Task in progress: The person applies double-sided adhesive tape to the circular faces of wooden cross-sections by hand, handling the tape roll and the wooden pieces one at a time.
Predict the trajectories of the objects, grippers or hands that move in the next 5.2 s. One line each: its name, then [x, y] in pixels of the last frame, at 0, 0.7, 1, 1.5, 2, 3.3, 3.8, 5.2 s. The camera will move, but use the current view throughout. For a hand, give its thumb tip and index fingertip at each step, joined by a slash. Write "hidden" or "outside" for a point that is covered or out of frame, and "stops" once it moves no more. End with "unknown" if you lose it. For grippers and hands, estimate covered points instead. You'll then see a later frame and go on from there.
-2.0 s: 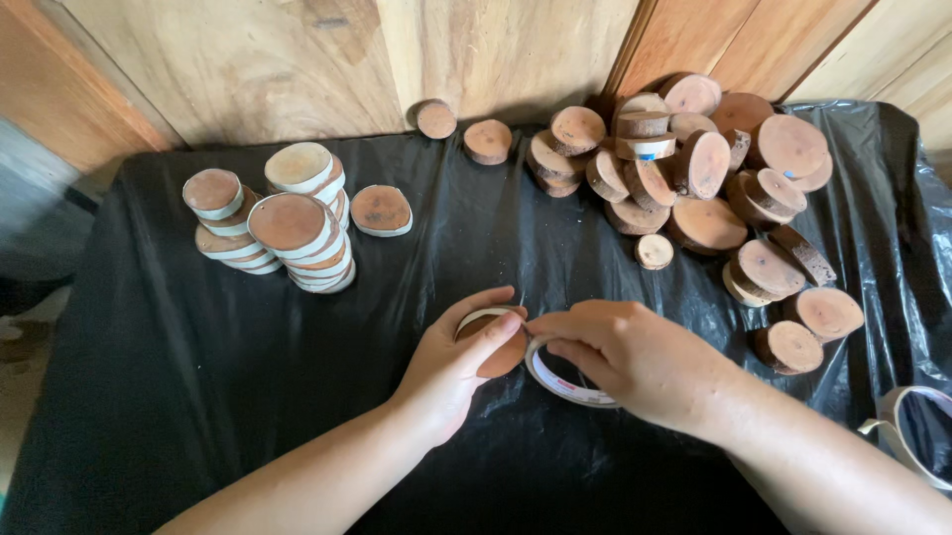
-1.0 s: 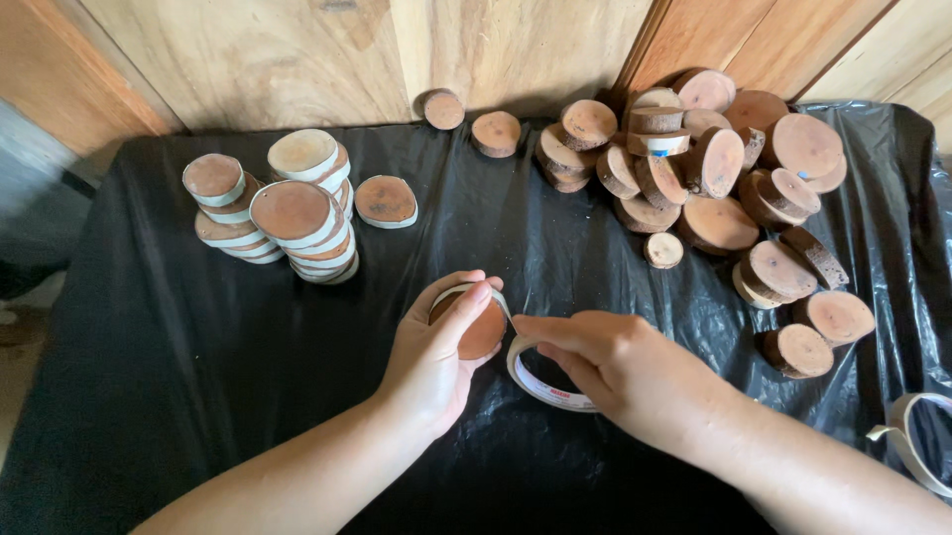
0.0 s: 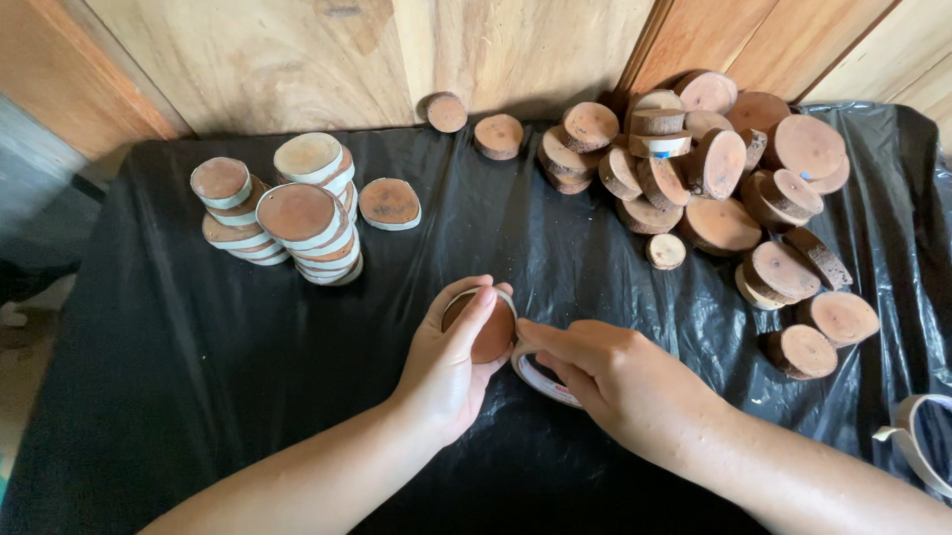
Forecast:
roll of double-sided tape: [556, 372] [587, 373] [579, 374] [569, 349] [566, 378] [576, 387] [539, 366] [602, 371]
small round wood slice: [480, 325] [508, 345] [501, 343] [474, 317] [471, 318] [485, 325] [449, 305] [509, 347]
left hand: [488, 294]/[484, 286] [532, 343]/[524, 312] [525, 325]/[524, 312] [481, 289]/[482, 277] [477, 284]/[477, 279] [504, 311]/[488, 287] [480, 291]/[456, 278] [536, 350]/[517, 312]
right hand: [552, 363]/[514, 325] [566, 354]/[531, 329] [556, 360]/[543, 372] [571, 326]/[533, 286] [557, 355]/[508, 318] [555, 363]/[511, 335] [551, 352]/[509, 311] [579, 349]/[568, 316]

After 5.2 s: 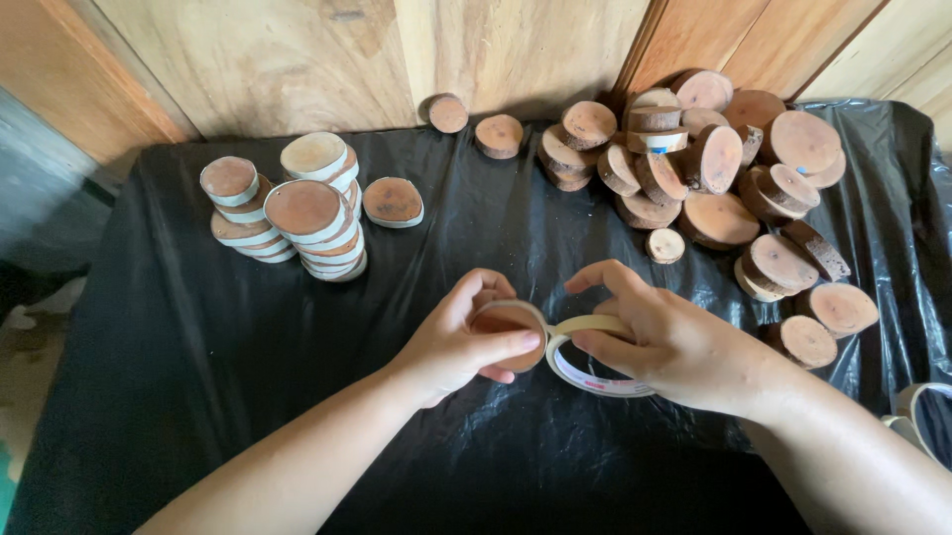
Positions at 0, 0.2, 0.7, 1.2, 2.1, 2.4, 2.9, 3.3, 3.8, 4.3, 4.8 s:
roll of double-sided tape: [599, 357] [590, 354] [566, 344] [579, 333] [602, 314] [583, 326] [576, 329] [570, 331] [559, 341] [547, 351] [535, 362]
small round wood slice: [509, 336] [513, 353] [503, 339] [520, 353] [505, 336] [504, 345] [507, 347] [497, 342] [494, 329] [487, 326] [442, 279]
left hand: [535, 337]/[516, 302] [539, 338]/[528, 316] [527, 337]/[504, 305] [547, 368]/[535, 352] [541, 350]/[534, 309] [532, 355]/[538, 317] [540, 351]/[539, 329] [531, 345]/[535, 327] [533, 327]/[534, 326] [520, 324]/[491, 294] [414, 263]/[411, 258]
right hand: [577, 335]/[566, 304] [568, 364]/[552, 335] [555, 362]/[555, 348] [567, 354]/[570, 359] [553, 349]/[553, 335] [549, 359]/[545, 343] [560, 353]/[560, 345] [546, 350]/[547, 334] [552, 341]/[558, 328] [572, 325]/[586, 330] [534, 349]/[534, 349]

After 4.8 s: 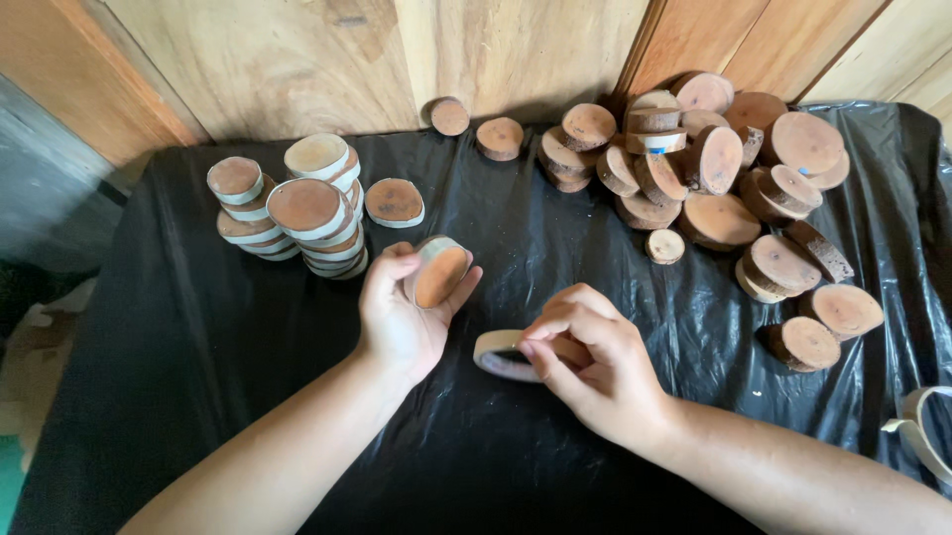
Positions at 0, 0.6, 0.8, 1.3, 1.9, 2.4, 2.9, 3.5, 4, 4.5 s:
roll of double-sided tape: [528, 355] [526, 351] [526, 352] [524, 352] [526, 336] [548, 334] [564, 334] [855, 164] [886, 263] [909, 258]
small round wood slice: [439, 273] [399, 226] [397, 215] [394, 210] [392, 221] stops
oval wood slice with dark bark and stain: [820, 251] [820, 251] [820, 251] [820, 251] [820, 251] [820, 251] [820, 251] [820, 251] [826, 251] [833, 226]
left hand: [413, 260]/[411, 255] [417, 252]/[409, 226] [422, 233]/[404, 231] [410, 233]/[409, 226] [427, 262]/[368, 233] [544, 334]/[539, 290] [527, 310]/[545, 284] [512, 318]/[544, 283] [540, 341]/[554, 311] [539, 341]/[554, 314]
right hand: [528, 342]/[528, 342] [530, 341]/[529, 338] [529, 343]/[528, 340] [528, 345]/[523, 341] [545, 320]/[532, 316] [566, 309]/[548, 304] [597, 276]/[587, 285] [909, 88]/[897, 82] [796, 234]/[844, 233] [839, 216]/[872, 211]

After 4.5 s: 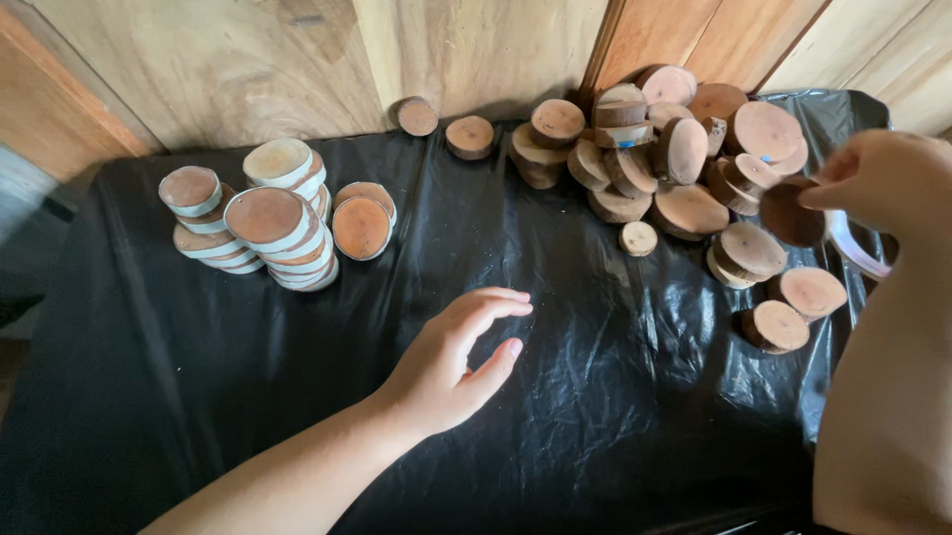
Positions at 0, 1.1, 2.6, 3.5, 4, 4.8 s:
roll of double-sided tape: [866, 241] [575, 369] [562, 375] [580, 391] [577, 379] [609, 352]
oval wood slice with dark bark and stain: [794, 213] [503, 359] [501, 371] [515, 386] [513, 382] [502, 364]
left hand: [515, 343]/[529, 314] [535, 387]/[527, 327] [544, 385]/[516, 342] [549, 396]/[521, 385] [550, 395]/[521, 378] [519, 355]/[485, 350]
right hand: [800, 202]/[829, 197] [537, 348]/[533, 355] [530, 369]/[531, 377] [541, 390]/[540, 338] [542, 378]/[553, 308] [586, 339]/[556, 321]

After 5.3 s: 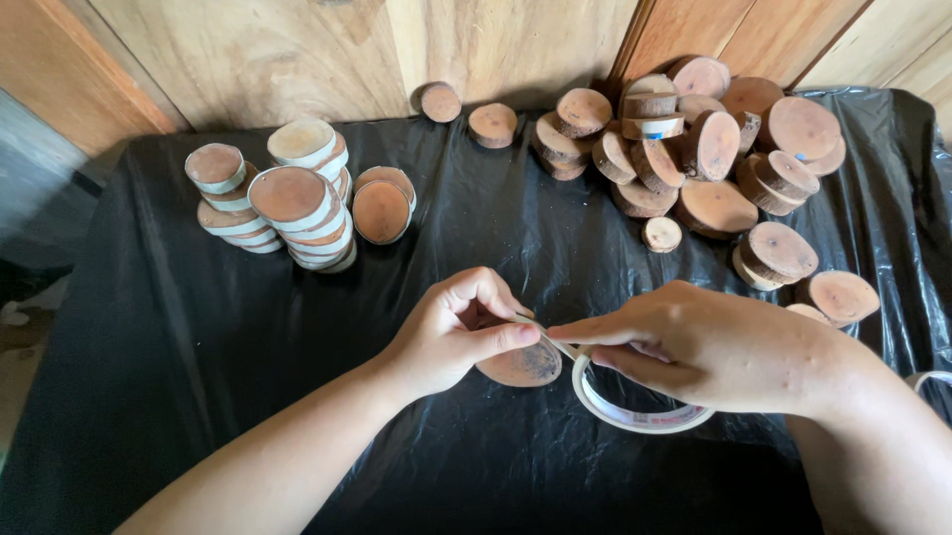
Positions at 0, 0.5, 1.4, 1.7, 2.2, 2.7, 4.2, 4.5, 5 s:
roll of double-sided tape: [641, 385] [650, 399] [632, 390] [614, 372] [578, 375] [587, 355] [600, 352] [605, 346] [584, 330]
oval wood slice with dark bark and stain: [518, 354] [514, 350] [509, 340] [508, 328] [482, 303] [514, 318] [506, 342] [501, 330] [496, 320]
left hand: [529, 338]/[504, 328] [525, 329]/[497, 322] [521, 311]/[511, 303] [514, 299]/[515, 295] [474, 267]/[444, 231] [524, 311]/[532, 264] [533, 334]/[543, 316] [529, 332]/[532, 306] [531, 321]/[528, 307]
right hand: [601, 363]/[541, 344] [601, 381]/[538, 355] [579, 378]/[510, 313] [567, 358]/[509, 302] [546, 350]/[520, 344] [546, 348]/[519, 273] [623, 445]/[628, 431] [589, 342]/[557, 306] [558, 341]/[541, 333]

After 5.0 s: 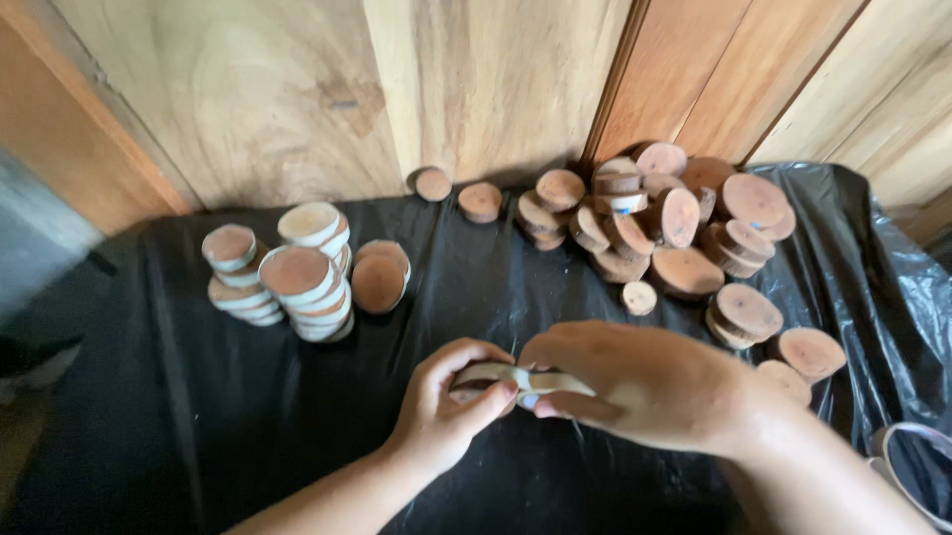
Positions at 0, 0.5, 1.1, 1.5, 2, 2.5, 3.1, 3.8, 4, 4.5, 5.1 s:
roll of double-sided tape: [562, 392] [548, 385] [541, 380] [553, 396] [554, 393] [551, 394] [544, 404] [543, 400] [545, 394] [583, 405] [558, 404]
oval wood slice with dark bark and stain: [482, 386] [480, 387] [472, 374] [472, 380] [471, 378] [470, 374] [470, 376] [470, 371] [473, 366] [482, 381] [468, 388]
left hand: [515, 385]/[512, 373] [500, 373]/[500, 358] [486, 352]/[486, 335] [487, 355]/[491, 340] [482, 351]/[485, 337] [478, 347]/[482, 334] [469, 346]/[480, 333] [484, 349]/[479, 330] [485, 339]/[484, 327] [511, 366]/[511, 349] [495, 366]/[483, 334]
right hand: [538, 404]/[524, 397] [525, 397]/[527, 381] [504, 378]/[489, 357] [509, 379]/[503, 374] [512, 373]/[499, 361] [513, 373]/[496, 358] [503, 384]/[481, 367] [508, 377]/[476, 361] [511, 374]/[479, 353] [538, 377]/[515, 381] [537, 392]/[515, 363]

